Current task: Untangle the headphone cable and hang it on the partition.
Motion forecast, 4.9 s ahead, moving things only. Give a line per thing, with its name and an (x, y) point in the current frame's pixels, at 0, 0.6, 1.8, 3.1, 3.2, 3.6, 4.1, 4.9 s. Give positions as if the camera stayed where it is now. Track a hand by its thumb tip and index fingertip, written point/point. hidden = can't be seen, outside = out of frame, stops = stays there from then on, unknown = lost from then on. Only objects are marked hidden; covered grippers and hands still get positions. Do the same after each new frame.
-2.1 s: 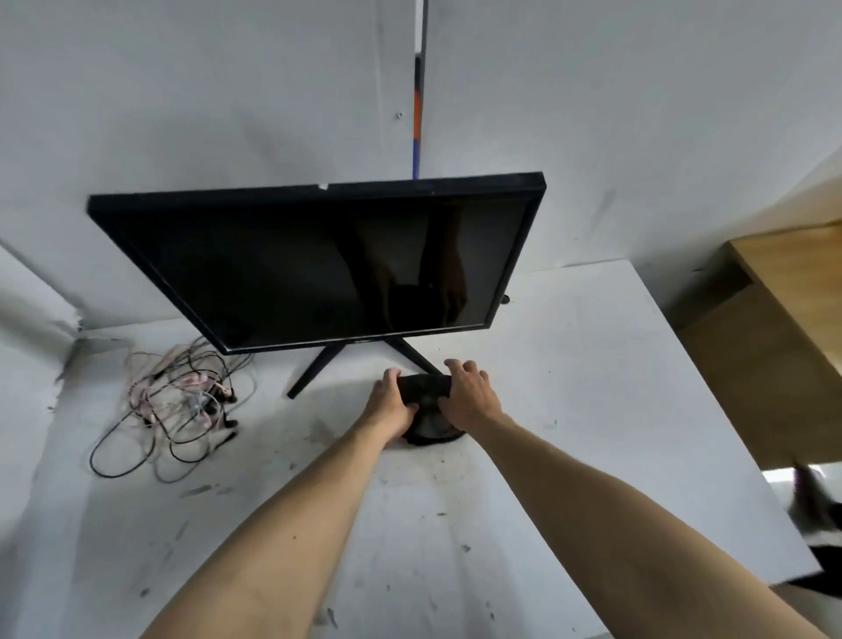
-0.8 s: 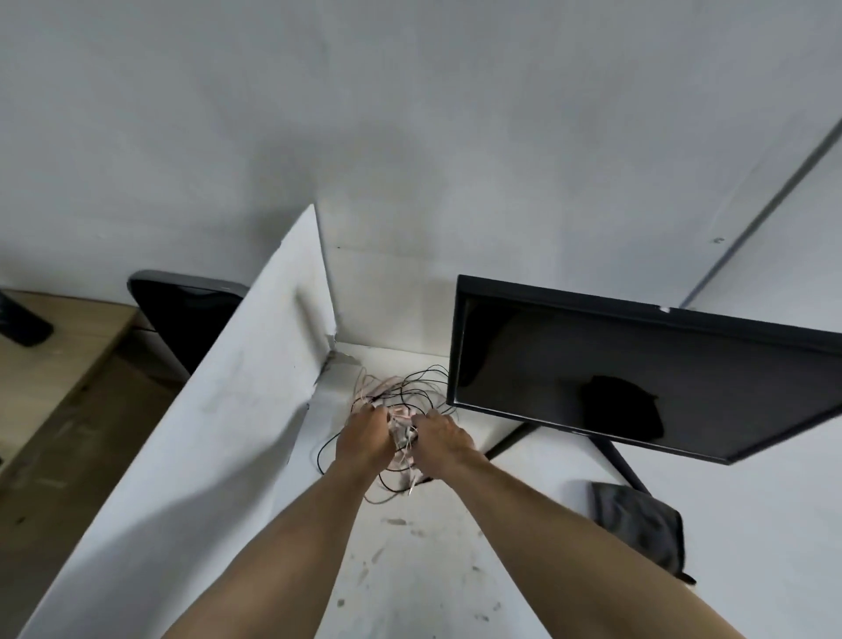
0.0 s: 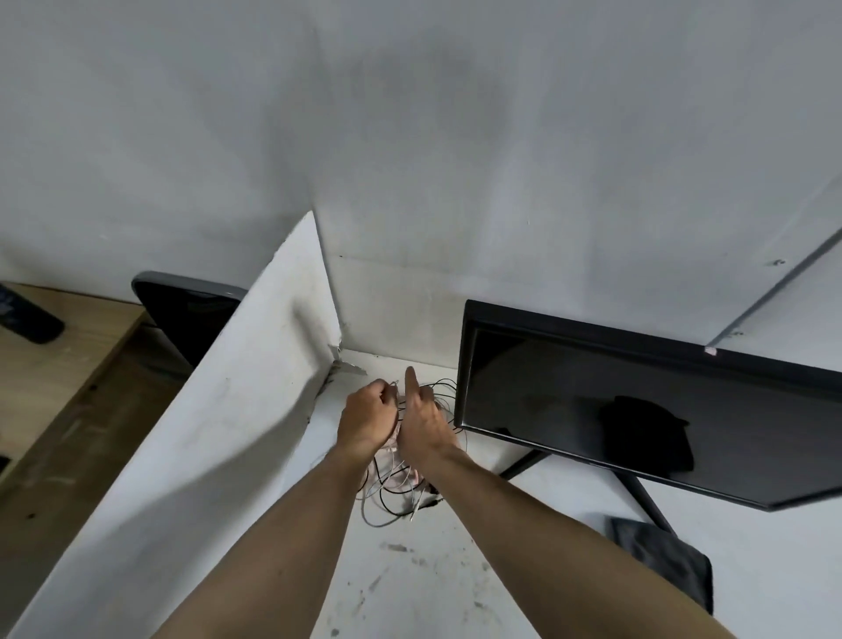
pink earphones: (397, 428) (398, 395) (453, 447) (467, 393) (459, 410) (420, 411) (454, 442) (426, 402)
left hand: (390, 387)/(389, 406) (390, 375)/(383, 381) (398, 434)/(402, 449) (470, 436)/(480, 457) (460, 415)/(470, 438) (364, 307)/(391, 318) (400, 326)/(453, 381) (401, 349)/(414, 320)
right hand: (413, 442)/(410, 367) (410, 381)/(403, 366) (481, 489)/(479, 462) (436, 266)/(411, 284) (453, 266)/(434, 306) (416, 423)/(399, 478) (420, 382)/(414, 406) (414, 456)/(412, 434)

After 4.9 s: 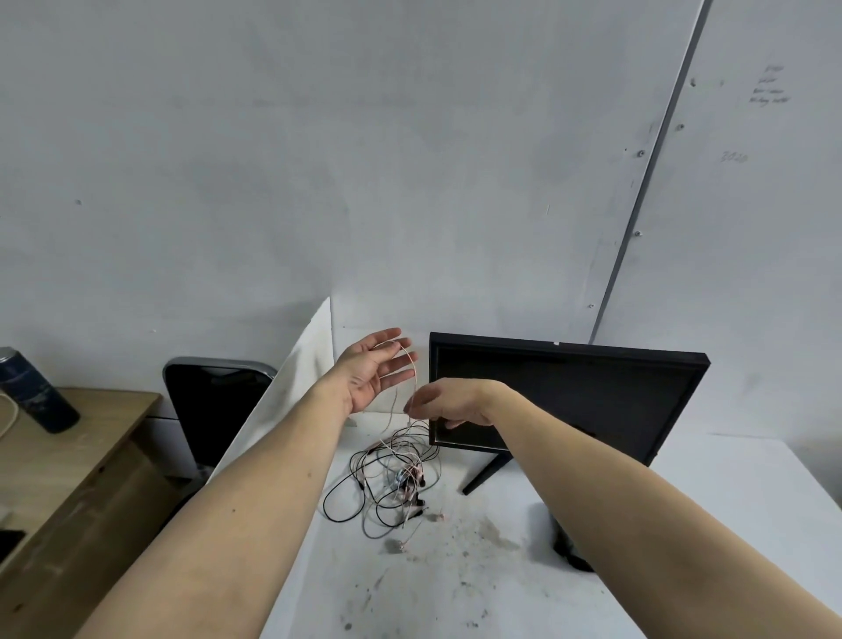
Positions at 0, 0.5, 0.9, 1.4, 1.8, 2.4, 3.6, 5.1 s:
pink earphones: (413, 382) (446, 368) (445, 312) (438, 291) (406, 317) (431, 377) (412, 276) (304, 308)
left hand: (399, 350)/(404, 337) (407, 345)/(399, 365) (403, 305)/(412, 320) (418, 250)/(421, 271) (365, 263)/(375, 277) (430, 371)/(429, 381) (383, 262)/(381, 281) (278, 352)/(295, 341)
right hand: (409, 413)/(406, 410) (417, 320)/(417, 333) (433, 297)/(429, 309) (415, 323)/(401, 313) (404, 331)/(410, 349) (422, 368)/(429, 381) (415, 291)/(419, 307) (332, 329)/(325, 336)

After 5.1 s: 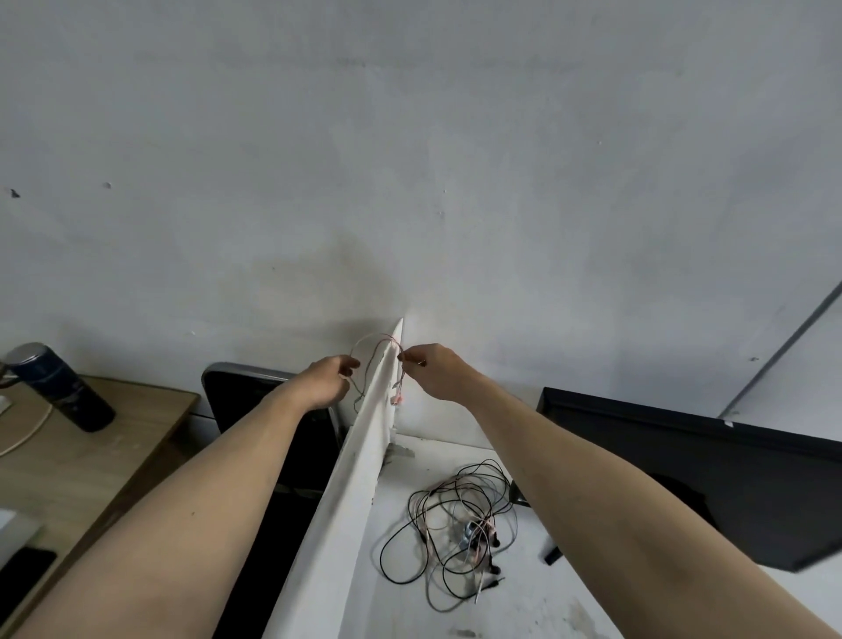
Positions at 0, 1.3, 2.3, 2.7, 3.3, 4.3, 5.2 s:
pink earphones: (388, 353) (439, 462) stops
pink earphones: (479, 535) (449, 503) (522, 391) (497, 448) (500, 429) (536, 339) (550, 327)
left hand: (338, 383)/(356, 366) (423, 512)/(436, 503) (521, 419)/(525, 438) (532, 418)/(531, 415) (504, 380)/(543, 369) (541, 320)/(490, 356) (512, 320)/(502, 352)
right hand: (408, 363)/(397, 369) (455, 487)/(460, 495) (549, 396)/(536, 402) (534, 481)/(513, 441) (519, 434)/(502, 435) (550, 335)/(565, 357) (601, 345)/(590, 369)

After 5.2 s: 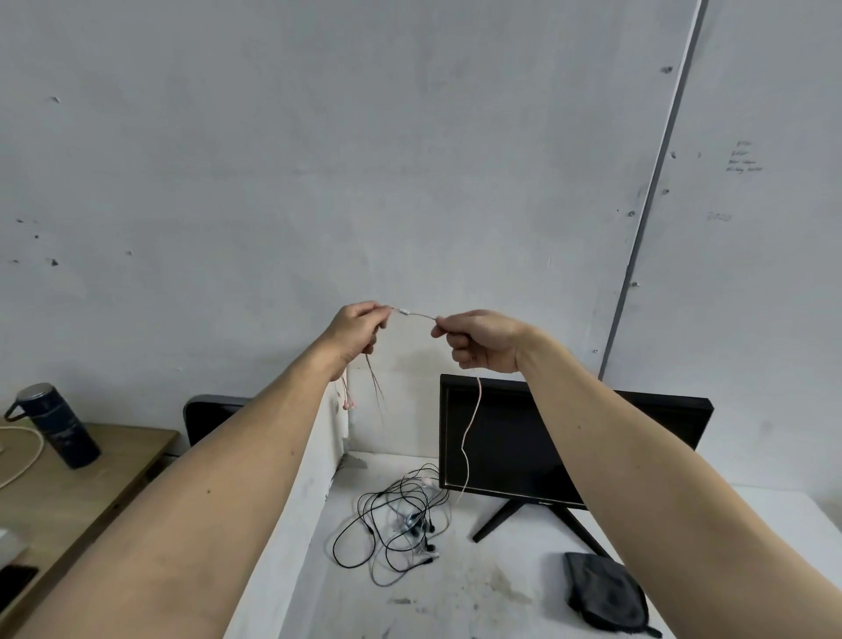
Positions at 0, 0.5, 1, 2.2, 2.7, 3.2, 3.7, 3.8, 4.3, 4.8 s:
pink earphones: (414, 315) (416, 313) (416, 320) (454, 388) (417, 353) (389, 340) (308, 322) (295, 331) (273, 365) (290, 370)
left hand: (390, 311)/(382, 327) (401, 310)/(396, 330) (381, 306)/(380, 318) (381, 351)/(379, 343) (408, 342)/(409, 358) (397, 328)/(389, 340) (290, 302)/(286, 306) (278, 318)/(273, 323) (252, 387)/(257, 391) (286, 413)/(292, 419)
right hand: (440, 321)/(436, 337) (434, 320)/(435, 334) (440, 335)/(438, 347) (417, 362)/(423, 376) (423, 355)/(427, 369) (401, 338)/(402, 352) (379, 339)/(379, 356) (369, 350)/(367, 366) (344, 388)/(337, 402) (331, 407)/(327, 415)

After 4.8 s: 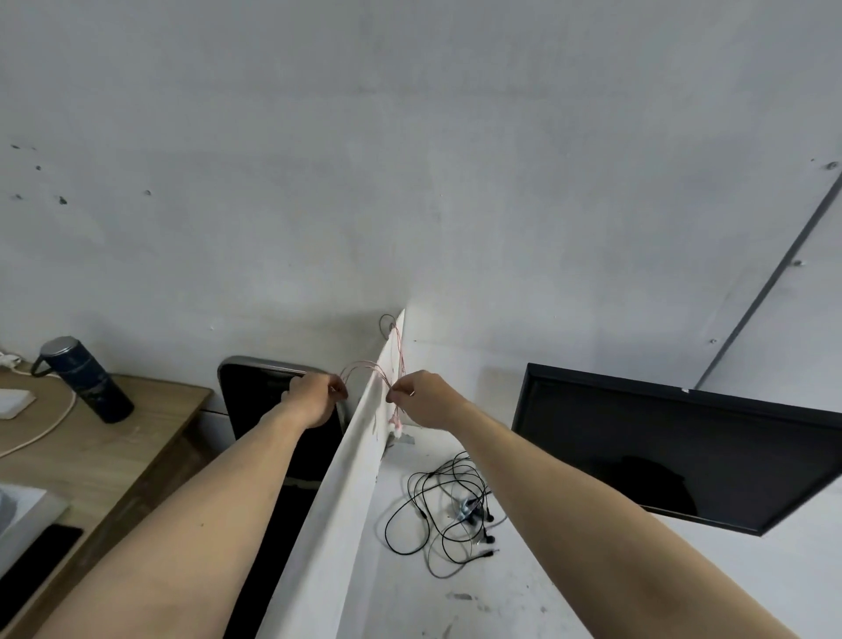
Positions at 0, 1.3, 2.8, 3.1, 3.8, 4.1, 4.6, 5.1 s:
pink earphones: (370, 370) (421, 399) stops
black earphones: (438, 520) (456, 515) (498, 362) (508, 335) (540, 354) (531, 366) (532, 405) (509, 397)
left hand: (338, 394)/(346, 402) (453, 442)/(465, 443) (491, 308)/(494, 346) (501, 301)/(504, 335) (534, 291)/(544, 310) (523, 286)/(536, 297) (490, 370)/(484, 336) (530, 412)/(522, 423)
right hand: (396, 394)/(389, 402) (479, 483)/(474, 490) (522, 341)/(512, 356) (539, 310)/(540, 343) (533, 379)/(529, 380) (510, 406)/(515, 425) (528, 405)/(529, 424) (525, 404)/(530, 424)

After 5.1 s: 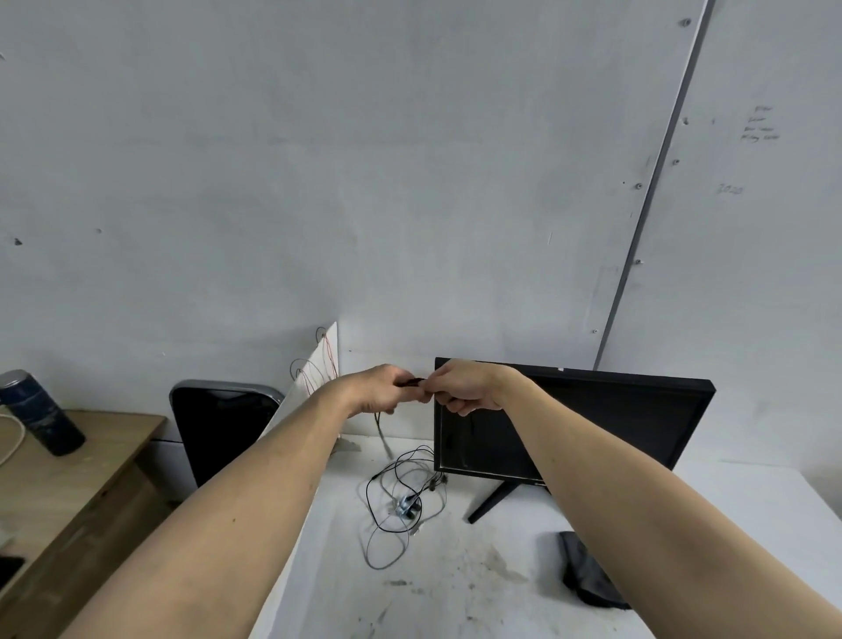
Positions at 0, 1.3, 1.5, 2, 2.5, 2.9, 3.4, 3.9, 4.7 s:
black earphones: (414, 385) (389, 367) (363, 358) (291, 314) (265, 415) (270, 441) (284, 462) stops
grey and light blue earphones: (408, 509) (408, 509) (408, 509) (408, 509) (408, 509) (408, 509) (408, 509) (396, 514) (407, 478)
left hand: (425, 392)/(421, 404) (387, 335)/(385, 349) (358, 319)/(355, 326) (270, 282)/(270, 289) (226, 400)/(230, 410) (230, 453)/(245, 457) (323, 356)/(337, 357) (378, 500)/(384, 499) (401, 446)/(405, 460)
right hand: (422, 386)/(426, 403) (414, 346)/(414, 364) (389, 345)/(394, 368) (333, 331)/(329, 350) (293, 427)/(286, 440) (284, 452)/(278, 460) (385, 451)/(372, 452) (402, 503)/(399, 500) (407, 429)/(400, 421)

